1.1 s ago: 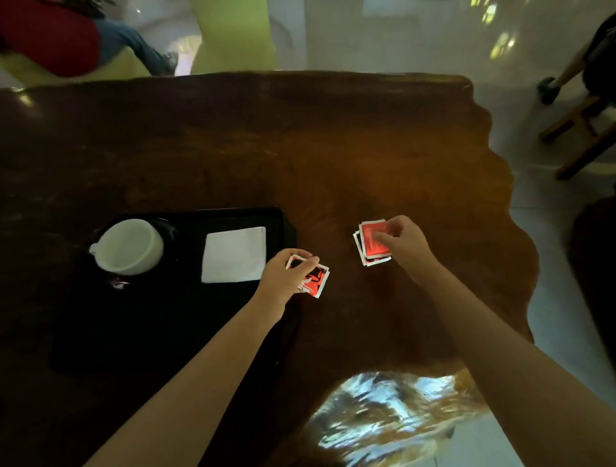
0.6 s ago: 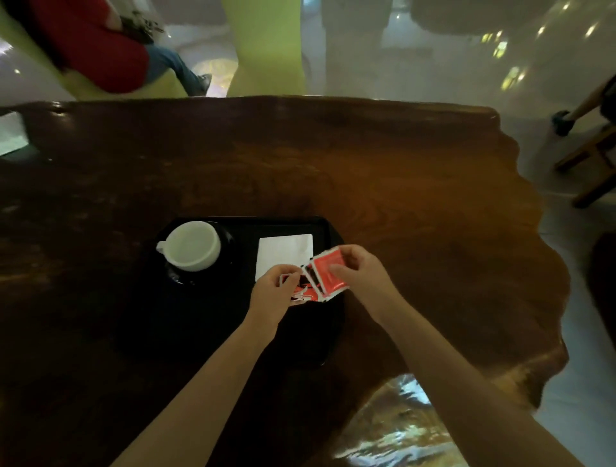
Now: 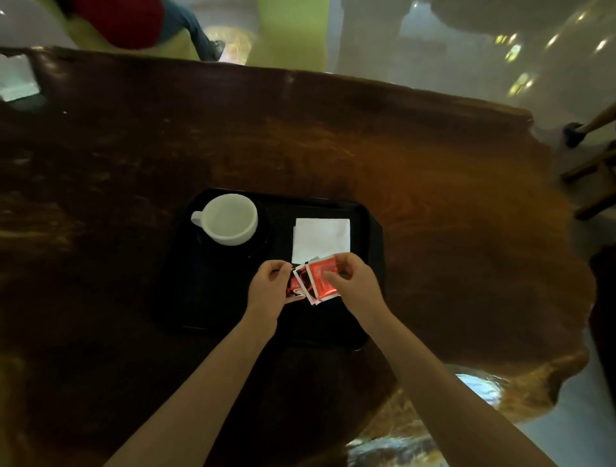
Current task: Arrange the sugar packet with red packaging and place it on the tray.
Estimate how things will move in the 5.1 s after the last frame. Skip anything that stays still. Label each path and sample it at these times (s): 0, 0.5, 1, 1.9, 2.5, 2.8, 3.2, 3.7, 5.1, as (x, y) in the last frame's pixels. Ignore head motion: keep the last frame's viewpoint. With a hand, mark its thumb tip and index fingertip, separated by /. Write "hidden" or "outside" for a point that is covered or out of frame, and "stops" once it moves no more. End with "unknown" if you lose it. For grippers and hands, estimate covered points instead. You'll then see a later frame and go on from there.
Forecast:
stack of red sugar packets: (295, 286) (266, 292) (188, 299) (203, 300) (218, 293) (214, 291) (215, 295) (218, 299) (234, 309)
small bunch of red sugar packets: (322, 279) (292, 288) (250, 281) (211, 287) (247, 280) (239, 281) (232, 287) (251, 283) (237, 291)
left hand: (286, 265)/(289, 264) (248, 269)/(251, 271) (158, 286)/(162, 282) (183, 282)/(185, 278) (193, 281)/(197, 279) (194, 279)/(196, 278) (197, 283)/(200, 280) (194, 290)/(196, 289) (212, 284)/(216, 283)
right hand: (323, 271)/(324, 260) (292, 275)/(296, 267) (249, 276)/(245, 267) (219, 298)/(215, 282) (250, 284)/(258, 270) (242, 287)/(248, 271) (237, 289)/(245, 276) (259, 274)/(262, 269) (242, 283)/(238, 266)

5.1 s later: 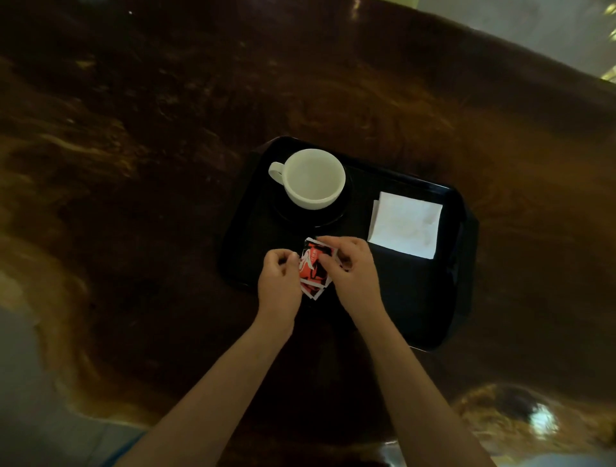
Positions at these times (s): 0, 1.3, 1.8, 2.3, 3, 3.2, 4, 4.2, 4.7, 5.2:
stack of red sugar packets: (312, 282) (319, 268) (322, 268) (318, 267) (317, 266) (319, 266) (318, 267) (325, 274) (332, 275) (340, 279)
left hand: (291, 250)/(296, 249) (309, 266)/(312, 265) (316, 283)/(316, 282) (311, 285)/(309, 281) (297, 255)/(307, 249) (300, 255)/(310, 251) (296, 266)/(301, 257) (300, 266)/(305, 257) (312, 268)/(316, 257) (317, 266)/(321, 266)
right hand: (321, 254)/(320, 235) (335, 269)/(344, 241) (328, 261)/(320, 240) (318, 262)/(318, 235) (332, 269)/(334, 250) (332, 270)/(335, 251) (315, 281)/(329, 236) (328, 289)/(323, 241) (323, 286)/(334, 244) (340, 292)/(350, 248)

